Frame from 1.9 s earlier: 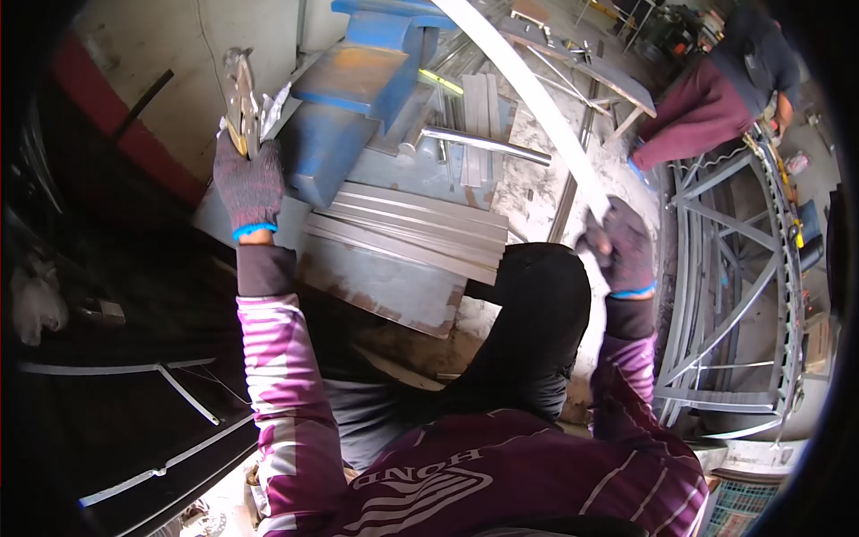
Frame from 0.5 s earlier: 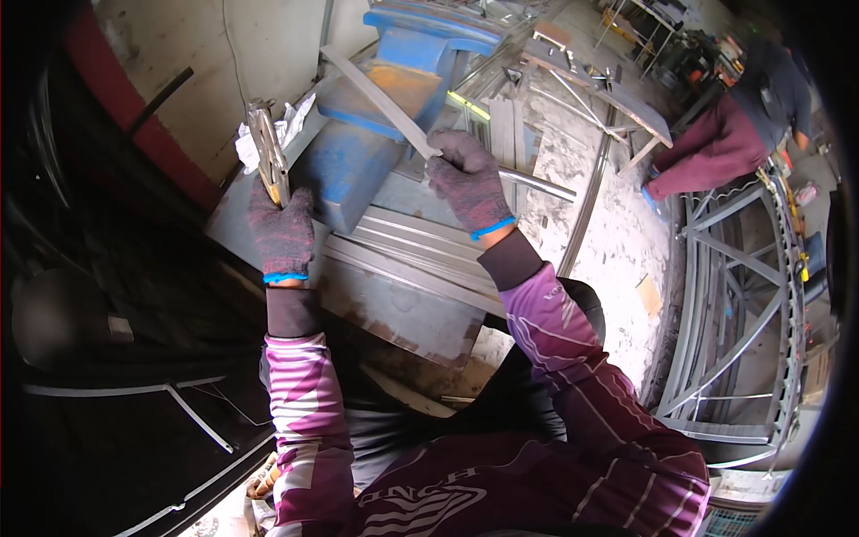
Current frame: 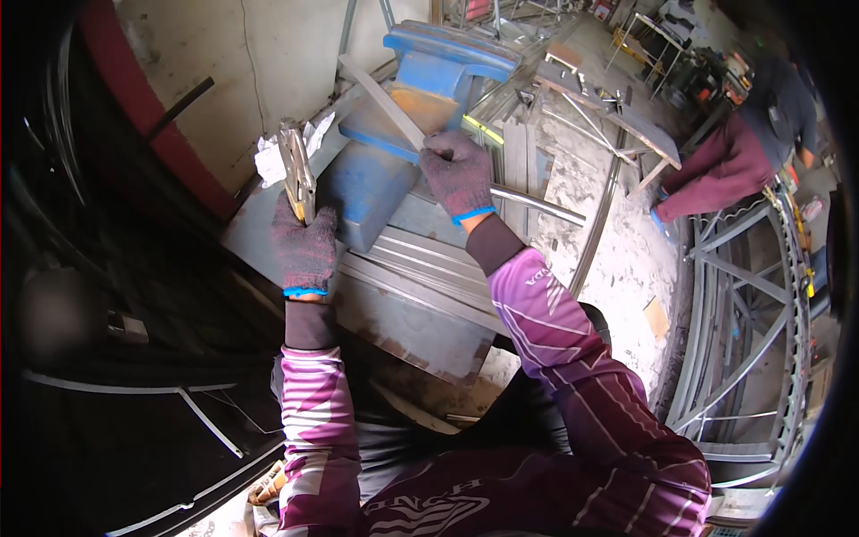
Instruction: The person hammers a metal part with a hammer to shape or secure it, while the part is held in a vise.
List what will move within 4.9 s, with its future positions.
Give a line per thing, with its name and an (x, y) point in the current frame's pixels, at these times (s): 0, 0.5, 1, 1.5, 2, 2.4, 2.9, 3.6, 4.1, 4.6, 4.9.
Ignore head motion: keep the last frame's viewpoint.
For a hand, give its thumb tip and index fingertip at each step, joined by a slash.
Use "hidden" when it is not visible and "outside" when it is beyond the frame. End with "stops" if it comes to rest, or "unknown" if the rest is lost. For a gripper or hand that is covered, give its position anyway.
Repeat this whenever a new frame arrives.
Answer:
locking pliers: (297, 172) (297, 176) (303, 174) (379, 152) (380, 153) (378, 152) (377, 154) (378, 152) stops
flat metal strip: (387, 105) (391, 103) (393, 107) (400, 102) (402, 110) (401, 112) (401, 112) (402, 112) (403, 111) (397, 111) (395, 108)
left hand: (326, 209)/(306, 185) (325, 207)/(310, 187) (326, 207)/(312, 187) (356, 188)/(350, 174) (355, 182)/(347, 172) (355, 181)/(349, 169) (353, 184)/(348, 171) (353, 181)/(345, 170) (355, 180)/(344, 172) (354, 177)/(345, 162) (346, 174)/(333, 160)
right hand: (425, 154)/(426, 148) (417, 152)/(428, 137) (414, 151)/(434, 141) (412, 148)/(427, 142) (430, 145)/(425, 143) (429, 145)/(424, 143) (429, 145)/(424, 141) (431, 144)/(425, 142) (432, 145)/(427, 143) (496, 126)/(492, 113) (514, 208)/(518, 190)

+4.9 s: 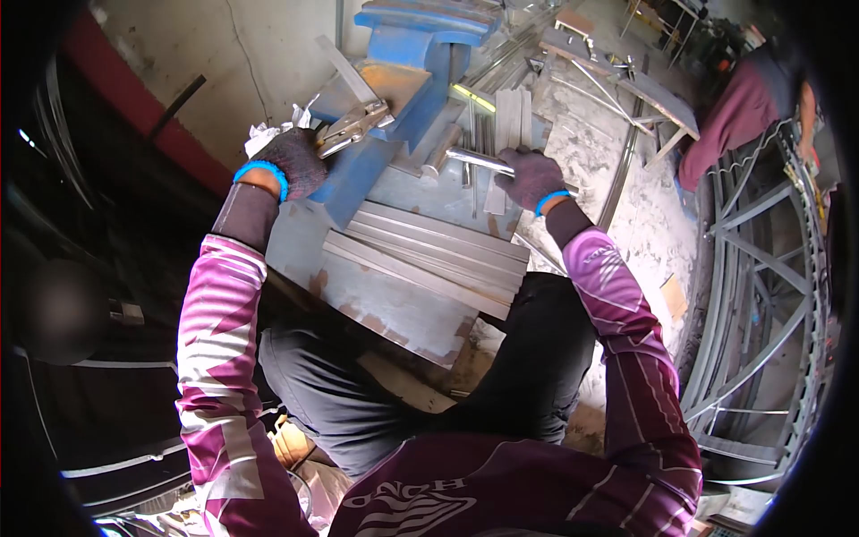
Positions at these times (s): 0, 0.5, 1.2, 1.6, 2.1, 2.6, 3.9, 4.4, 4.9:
steel hammer: (489, 162) (487, 141) (428, 0) (421, 67) (404, 83) (419, 102) (542, 114) (531, 115) (471, 101)
flat metal strip: (358, 85) (352, 82) (342, 82) (344, 83) (348, 80) (362, 92) (376, 108) (377, 107) (371, 101)
left hand: (313, 156)/(302, 143) (308, 162)/(308, 153) (308, 158)/(310, 143) (310, 157)/(313, 145) (319, 166)/(315, 157) (321, 153)/(307, 154) (324, 154)/(313, 149) stops
right hand: (500, 178)/(504, 159) (504, 160)/(509, 161) (447, 57)/(434, 26) (418, 113)/(430, 112) (373, 125)/(401, 109) (397, 140)/(417, 136) (507, 135)/(511, 145) (498, 139)/(505, 149) (467, 134)/(482, 139)

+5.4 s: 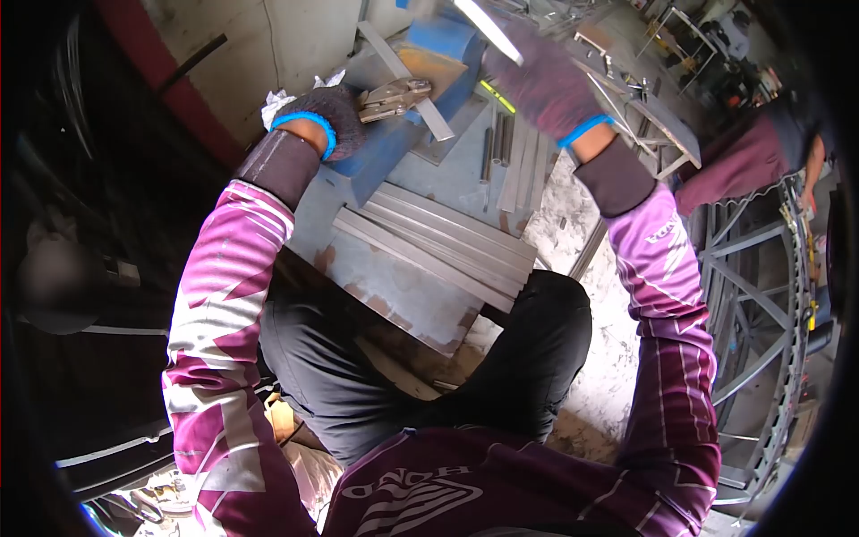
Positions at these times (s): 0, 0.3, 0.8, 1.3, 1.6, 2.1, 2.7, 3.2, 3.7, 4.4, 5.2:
locking pliers: (393, 98) (387, 102) (378, 98) (381, 98) (376, 97) (379, 96) (386, 90) (388, 89) (384, 97) (371, 87) (373, 85)
steel hammer: (491, 30) (495, 101) (469, 98) (510, 138) (503, 138) (500, 139) (504, 106) (486, 32) (509, 132) (515, 167) (508, 175)
flat metal strip: (407, 81) (408, 80) (413, 87) (434, 108) (431, 113) (432, 113) (430, 116) (431, 115) (432, 111) (439, 137) (437, 145)
right hand: (486, 71)/(497, 38) (477, 134)/(491, 133) (440, 123)/(452, 120) (481, 163)/(489, 157) (474, 166)/(482, 160) (472, 166)/(482, 169) (491, 133)/(507, 131) (470, 64)/(485, 39) (477, 164)/(491, 151) (483, 213)/(494, 187) (481, 221)/(489, 198)

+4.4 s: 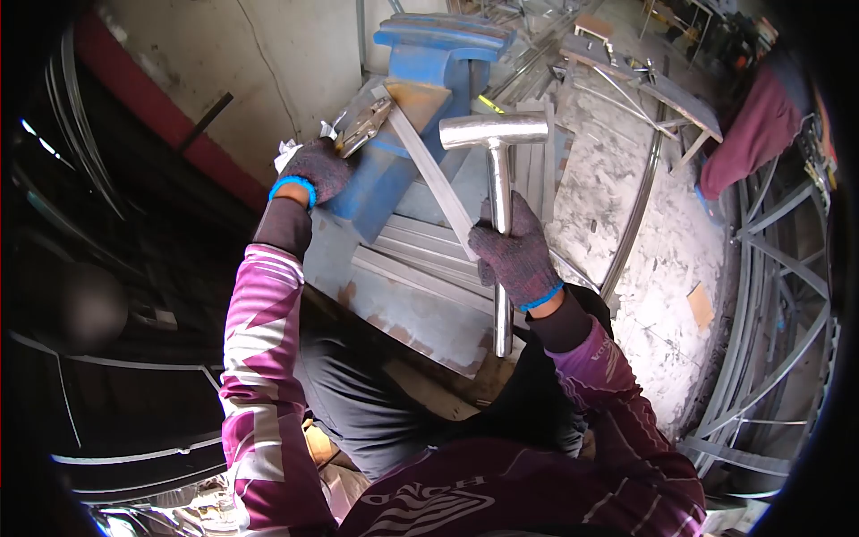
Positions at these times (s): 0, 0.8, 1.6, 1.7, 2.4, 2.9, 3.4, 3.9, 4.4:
steel hammer: (499, 185) (493, 195) (491, 194) (490, 194) (502, 132) (520, 105) (464, 151) (490, 197) (489, 204)
flat metal strip: (428, 166) (426, 175) (426, 176) (426, 176) (434, 178) (435, 177) (432, 179) (450, 198) (447, 208)
right hand: (473, 237)/(483, 209) (470, 245)/(477, 221) (470, 246)/(474, 222) (469, 245)/(474, 223) (492, 161)/(509, 151) (417, 30)/(426, 6) (442, 189)/(466, 174) (469, 245)/(474, 220) (475, 252)/(473, 227)

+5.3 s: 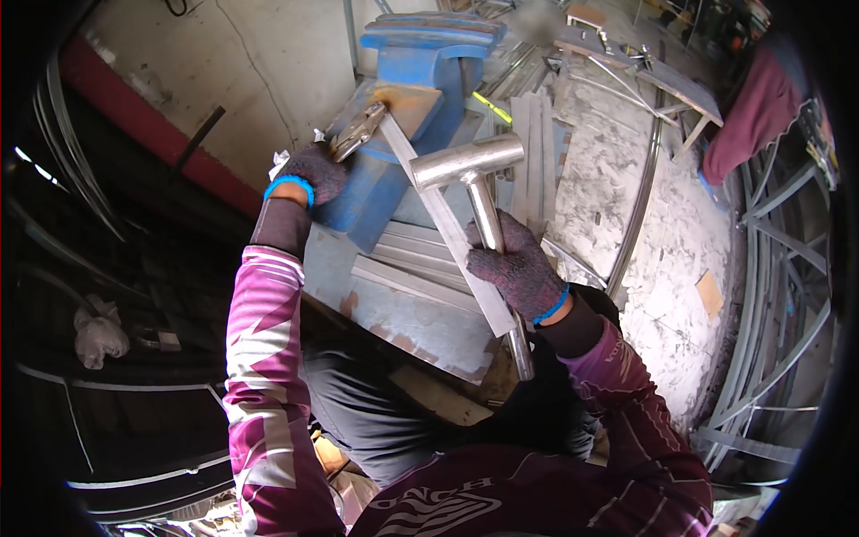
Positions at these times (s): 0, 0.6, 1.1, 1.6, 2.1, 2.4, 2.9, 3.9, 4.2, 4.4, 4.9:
steel hammer: (485, 215) (432, 87) (420, 93) (481, 195) (557, 166) (568, 137) (559, 152) (495, 170) (510, 180) stops
flat metal strip: (444, 219) (448, 216) (455, 216) (439, 219) (515, 185) (547, 156) (530, 164) stops
flat metal strip: (421, 232) (421, 232) (421, 232) (421, 232) (421, 232) (421, 232) (421, 232) (421, 232) (421, 232) (421, 232) (442, 276)
left hand: (337, 166)/(327, 156) (318, 170)/(320, 151) (325, 163)/(326, 142) (337, 164)/(329, 158) (344, 166)/(332, 154) (342, 166)/(329, 153) (346, 165)/(335, 148) (349, 165)/(331, 147) (349, 163)/(332, 148) (349, 164)/(332, 149) (344, 169)/(332, 152)
right hand: (468, 259)/(469, 237) (424, 108)/(440, 88) (423, 116)/(427, 90) (455, 234)/(470, 215) (531, 195)/(538, 178) (549, 144)/(559, 138) (547, 165)/(555, 159) (500, 182)/(497, 163) (514, 201)/(513, 184) (543, 278)/(538, 245) (550, 277)/(543, 258)

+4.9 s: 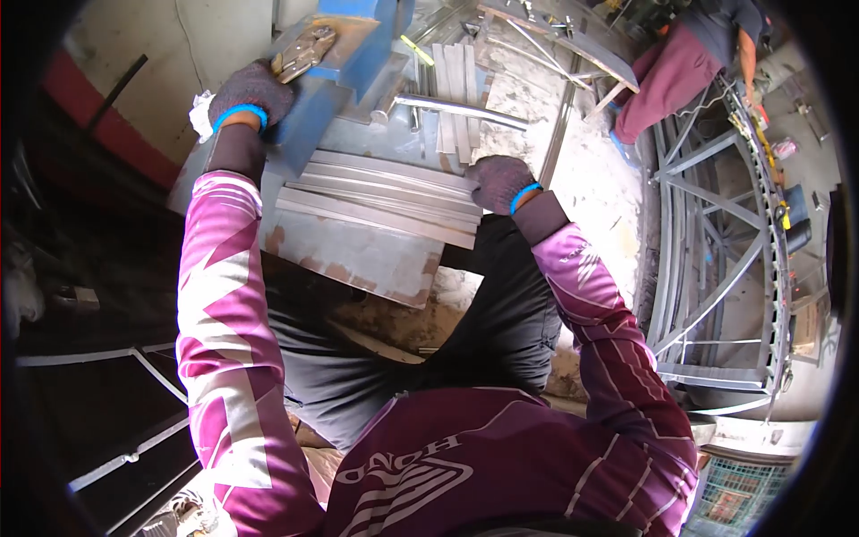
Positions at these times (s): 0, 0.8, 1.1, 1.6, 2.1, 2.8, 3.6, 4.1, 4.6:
locking pliers: (302, 54) (188, 73) (221, 85) (233, 89) (249, 69) (302, 67) stops
flat metal strip: (393, 168) (483, 74) (337, 31) (313, 40) (304, 30) stops
left hand: (282, 84)/(268, 73) (219, 107)/(214, 104) (235, 127)/(224, 109) (244, 129)/(234, 109) (248, 114)/(242, 86) (277, 96)/(270, 87) stops
right hand: (482, 196)/(472, 180) (589, 157)/(577, 156) (405, 104)/(412, 85) (353, 83)/(342, 56) (357, 64)/(337, 44) (354, 45)/(334, 43) stops

